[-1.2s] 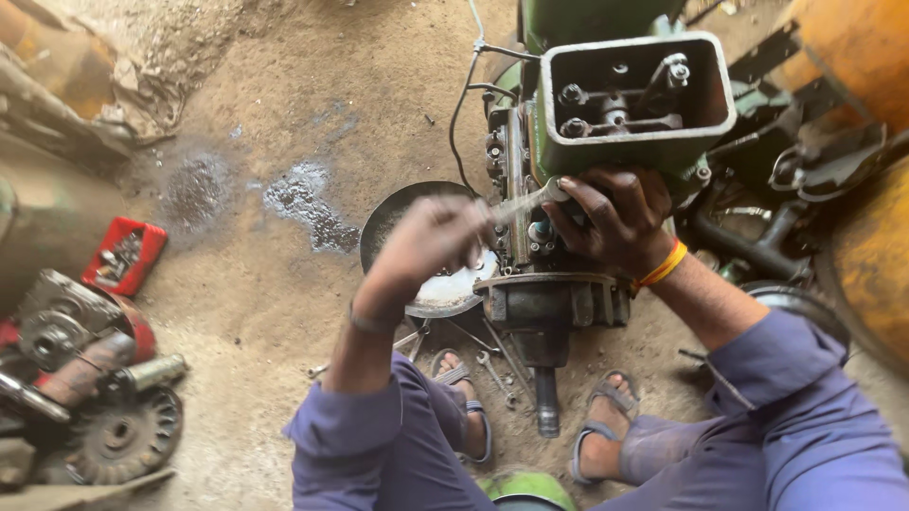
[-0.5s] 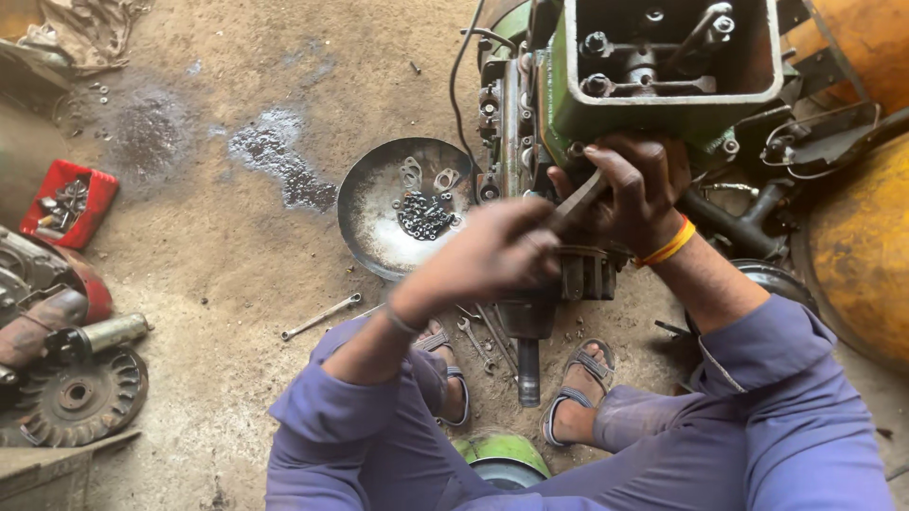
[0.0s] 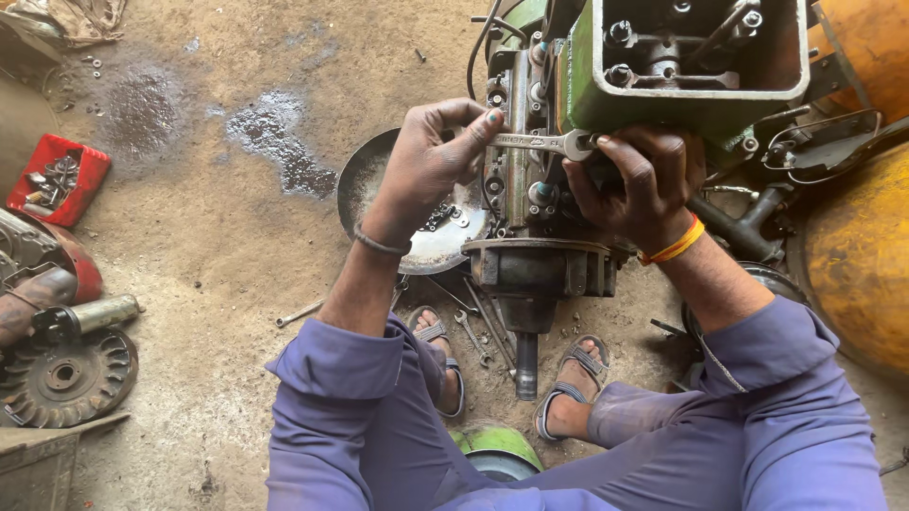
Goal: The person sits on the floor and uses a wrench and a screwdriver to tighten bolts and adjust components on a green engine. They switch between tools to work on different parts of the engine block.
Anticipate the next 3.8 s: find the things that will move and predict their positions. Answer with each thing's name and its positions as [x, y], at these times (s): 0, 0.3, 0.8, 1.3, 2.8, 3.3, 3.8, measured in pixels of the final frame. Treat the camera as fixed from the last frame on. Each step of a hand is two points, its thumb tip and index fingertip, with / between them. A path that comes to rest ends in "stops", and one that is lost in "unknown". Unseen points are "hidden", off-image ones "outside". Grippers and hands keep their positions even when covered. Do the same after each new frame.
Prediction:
silver open-ended wrench: [523, 142] [522, 133] [609, 218] hidden [561, 195] [566, 202] [565, 205]
left hand: [496, 119]/[503, 135] [494, 104]/[512, 111] [621, 252]/[630, 256] [570, 285]/[580, 286] [552, 244]/[567, 242] [556, 249]/[571, 247] [555, 251]/[569, 249]

